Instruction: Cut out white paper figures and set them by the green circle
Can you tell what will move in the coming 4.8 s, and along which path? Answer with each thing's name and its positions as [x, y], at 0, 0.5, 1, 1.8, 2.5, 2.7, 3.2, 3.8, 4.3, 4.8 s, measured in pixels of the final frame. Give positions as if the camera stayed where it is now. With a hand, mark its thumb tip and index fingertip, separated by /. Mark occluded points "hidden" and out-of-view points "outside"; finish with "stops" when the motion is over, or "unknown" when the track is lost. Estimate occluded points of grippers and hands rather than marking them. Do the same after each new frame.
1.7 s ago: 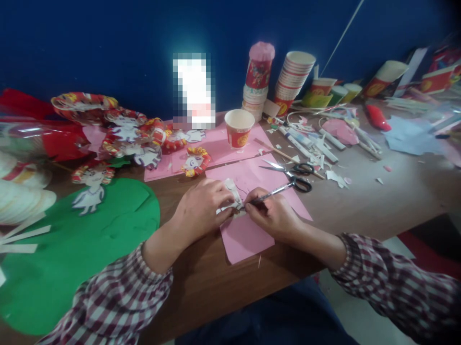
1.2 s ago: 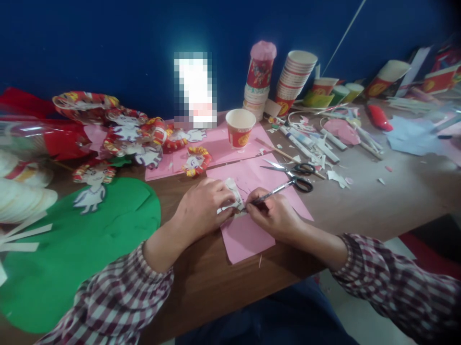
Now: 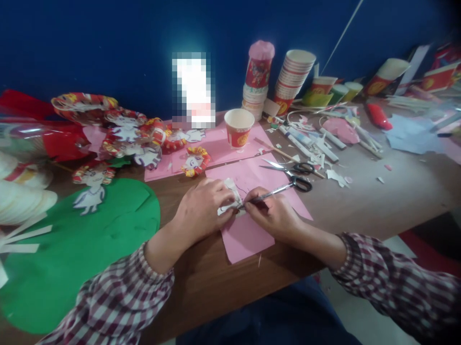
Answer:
right hand: [247, 204]/[246, 204] [247, 204]/[246, 204] [248, 205]/[247, 205] [248, 206]/[247, 206] [248, 207]/[246, 207] [248, 207]/[246, 208] [247, 208]/[246, 210] [245, 208]/[245, 210] [251, 204]/[251, 206] [254, 195]/[252, 196]

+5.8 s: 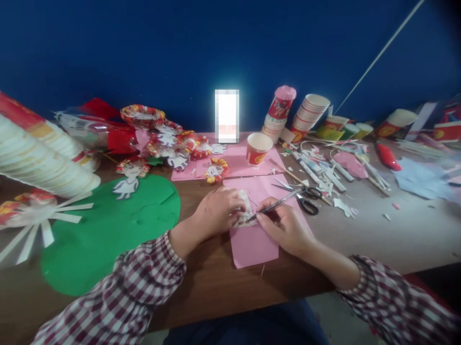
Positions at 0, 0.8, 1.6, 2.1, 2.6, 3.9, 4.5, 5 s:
right hand: [260, 215]/[259, 217] [251, 212]/[252, 213] stops

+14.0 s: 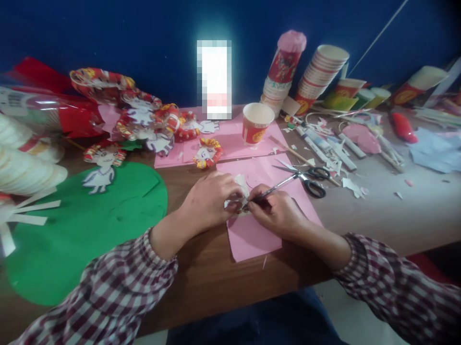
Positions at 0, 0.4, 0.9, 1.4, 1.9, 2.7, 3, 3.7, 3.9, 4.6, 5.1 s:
black and silver pen: [269, 192] [270, 192] [270, 191] [270, 191] [270, 191] [270, 191] [272, 190] [277, 179] [286, 175] [300, 170] [292, 171]
right hand: [250, 204]/[250, 204] [250, 203]/[250, 204] [250, 204]/[250, 205] [250, 204]/[250, 205] [251, 205]/[250, 206] [250, 207]/[248, 206] [252, 206]/[251, 205] [262, 189]/[263, 191] [270, 182]/[271, 187] [284, 177]/[282, 183] [274, 177]/[275, 183]

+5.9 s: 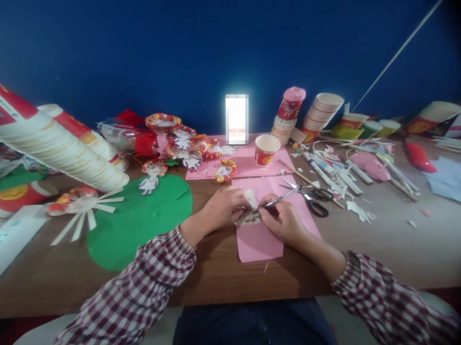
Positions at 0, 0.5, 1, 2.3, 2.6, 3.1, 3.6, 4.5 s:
right hand: [261, 209]/[260, 211] [254, 213]/[253, 213] [253, 214]/[252, 212] [253, 215]/[253, 212] stops

